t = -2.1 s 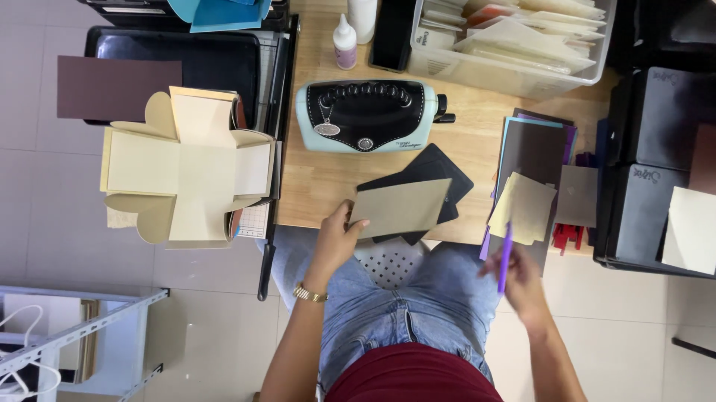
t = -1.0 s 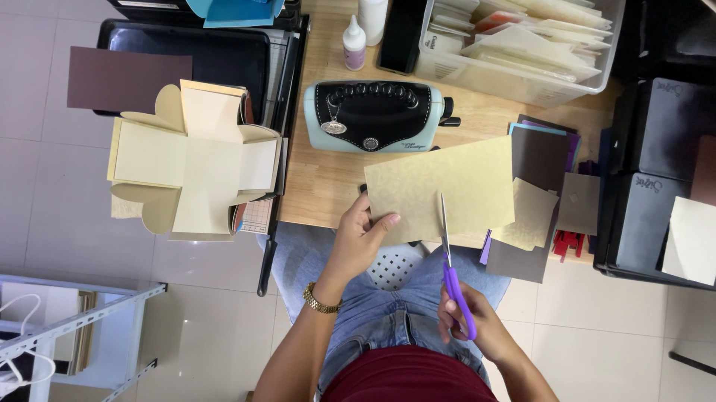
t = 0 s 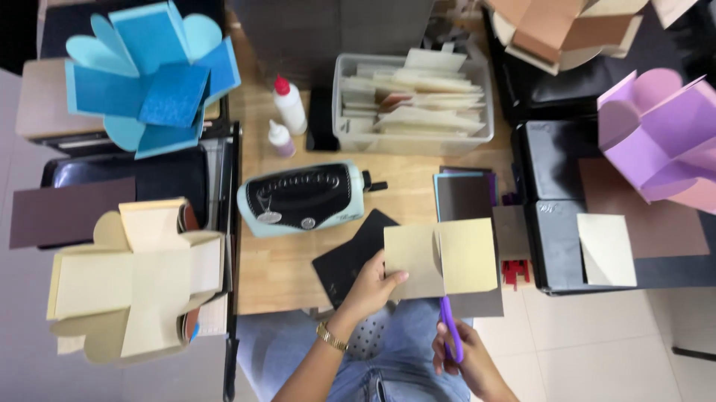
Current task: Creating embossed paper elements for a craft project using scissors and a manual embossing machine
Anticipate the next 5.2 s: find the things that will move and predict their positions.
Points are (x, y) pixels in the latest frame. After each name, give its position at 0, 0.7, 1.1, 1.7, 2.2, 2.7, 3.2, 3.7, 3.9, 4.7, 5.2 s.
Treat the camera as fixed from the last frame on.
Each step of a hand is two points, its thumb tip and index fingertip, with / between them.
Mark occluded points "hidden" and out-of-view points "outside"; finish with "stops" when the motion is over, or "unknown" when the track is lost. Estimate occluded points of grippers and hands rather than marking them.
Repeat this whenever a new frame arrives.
purple-handled scissors: (446, 307) (439, 296) (584, 279) (607, 226) (613, 236) stops
gold cardstock piece: (416, 260) (409, 264) (453, 253) (462, 263) stops
white Sizzix embossing folder with yellow edge: hidden hidden hidden hidden hidden hidden hidden hidden hidden (398, 47) (391, 22)
left hand: (406, 273)/(406, 250) (404, 275)/(403, 255) (449, 264)/(435, 226) (418, 273)/(412, 243) (301, 263)/(300, 254) (309, 264)/(307, 256) stops
right hand: (438, 324)/(441, 335) (432, 309)/(436, 321) (588, 311)/(600, 301) (608, 240)/(608, 225) (461, 110)/(453, 99) (436, 110)/(446, 78) (438, 109)/(436, 87) (439, 110)/(441, 116) (441, 109)/(442, 116) (449, 96)/(451, 90) (489, 57)/(489, 52)

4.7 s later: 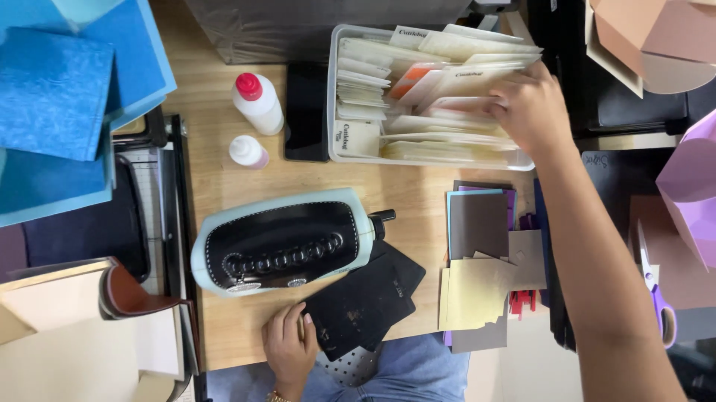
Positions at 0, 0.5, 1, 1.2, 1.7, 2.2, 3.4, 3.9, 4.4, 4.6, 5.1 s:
white Sizzix embossing folder with yellow edge: (492, 92) (516, 48) (495, 155) (470, 212) outside outside (453, 71) (481, 45) stops
translucent Cuttlebug embossing folder: (461, 84) (461, 84) (461, 84) (461, 84) (461, 84) (461, 84) (461, 84) (461, 84) (461, 84) (461, 84) (472, 98)
left hand: (305, 315)/(302, 304) (304, 316)/(302, 304) (314, 382)/(312, 362) outside outside outside (280, 323)/(282, 312) stops
right hand: (491, 101)/(497, 95) (582, 76)/(589, 72) (634, 302)/(645, 281) (606, 401)/(615, 374) outside outside (490, 66)/(483, 67) (509, 94)/(499, 82) (487, 142)/(500, 81) (488, 140)/(478, 95) (479, 140)/(490, 85)

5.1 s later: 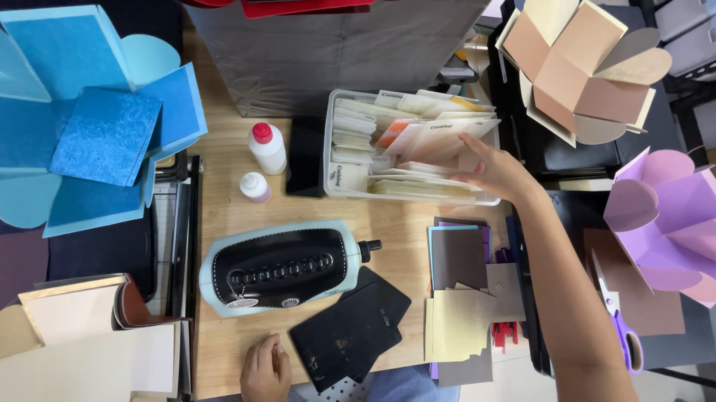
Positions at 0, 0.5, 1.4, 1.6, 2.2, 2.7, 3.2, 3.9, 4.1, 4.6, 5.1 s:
gold cardstock piece: (455, 325) (455, 325) (455, 325) (455, 325) (455, 325) (455, 325) (455, 325) (455, 325) (452, 327) (466, 371) outside
translucent Cuttlebug embossing folder: (442, 143) (448, 134) (479, 333) outside outside outside outside outside outside outside outside
left hand: (275, 346)/(276, 336) (274, 351)/(276, 340) (280, 377)/(288, 358) outside/(352, 385) outside outside outside outside outside outside outside/(331, 398)
right hand: (451, 177)/(459, 135) (484, 116)/(494, 114) (553, 281)/(575, 235) outside/(446, 370) outside outside (464, 375)/(463, 359) (442, 349)/(479, 325) (446, 347)/(484, 314) (479, 392)/(494, 359) outside

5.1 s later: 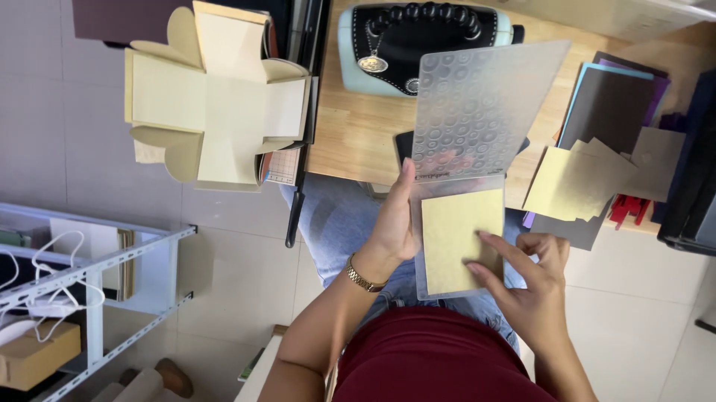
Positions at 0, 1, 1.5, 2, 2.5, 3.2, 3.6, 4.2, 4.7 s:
gold cardstock piece: (463, 241) (347, 275) (494, 238) (475, 233) (626, 201) (529, 142) (559, 123) hidden hidden
translucent Cuttlebug embossing folder: (464, 179) (463, 176) (463, 240) (460, 234) (578, 202) (480, 152) (501, 136) hidden hidden
black embossing plate: (405, 147) (405, 147) (405, 147) (405, 147) (459, 160) (405, 183) (457, 156) (478, 159) (456, 185)
black embossing plate: (523, 130) (523, 130) (523, 130) (523, 130) (523, 130) (523, 130) (523, 130) (508, 154) (479, 178)
left hand: (403, 161)/(450, 156) (390, 159)/(442, 157) (417, 169)/(424, 195) (446, 196)/(435, 178) (438, 206)/(455, 130) (410, 241)/(385, 177) (449, 211)/(435, 148) (470, 213)/(462, 154) (435, 188)/(421, 165)
right hand: (472, 266)/(487, 233) (555, 243)/(495, 212) (545, 242)/(485, 218) (484, 253)/(476, 222) (576, 228)/(636, 209) (468, 177)/(497, 153) (494, 177)/(506, 158) (474, 202)/(465, 207) (465, 198)/(476, 193)

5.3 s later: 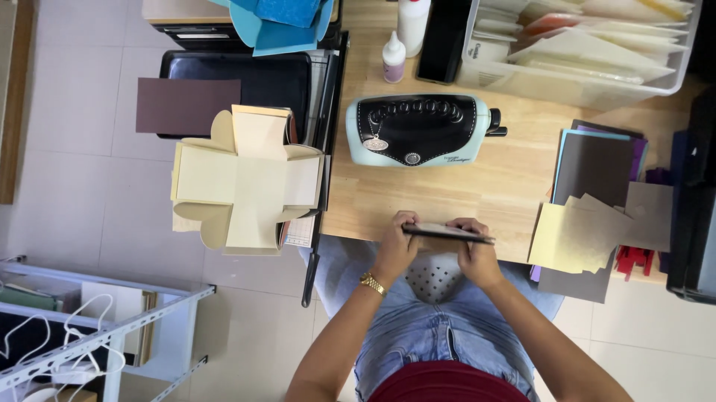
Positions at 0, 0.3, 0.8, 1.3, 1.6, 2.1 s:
black embossing plate: (447, 234) (421, 218) (414, 218) (424, 213) (407, 215) (416, 238)
black embossing plate: (447, 230) (418, 226) (404, 235) (427, 228) (412, 229) (414, 252)
mint and black embossing machine: (417, 131) (417, 131) (417, 131) (416, 129) (416, 137) (419, 181)
left hand: (420, 225)/(414, 218) (418, 242)/(385, 215) (413, 245)/(385, 217) (415, 239)/(383, 208) (396, 237)/(369, 204) (405, 243)/(379, 212)
right hand: (457, 232)/(455, 227) (438, 232)/(438, 213) (464, 168)/(475, 154) (444, 112)/(448, 93) (446, 125)/(452, 108) (455, 172)/(455, 157)

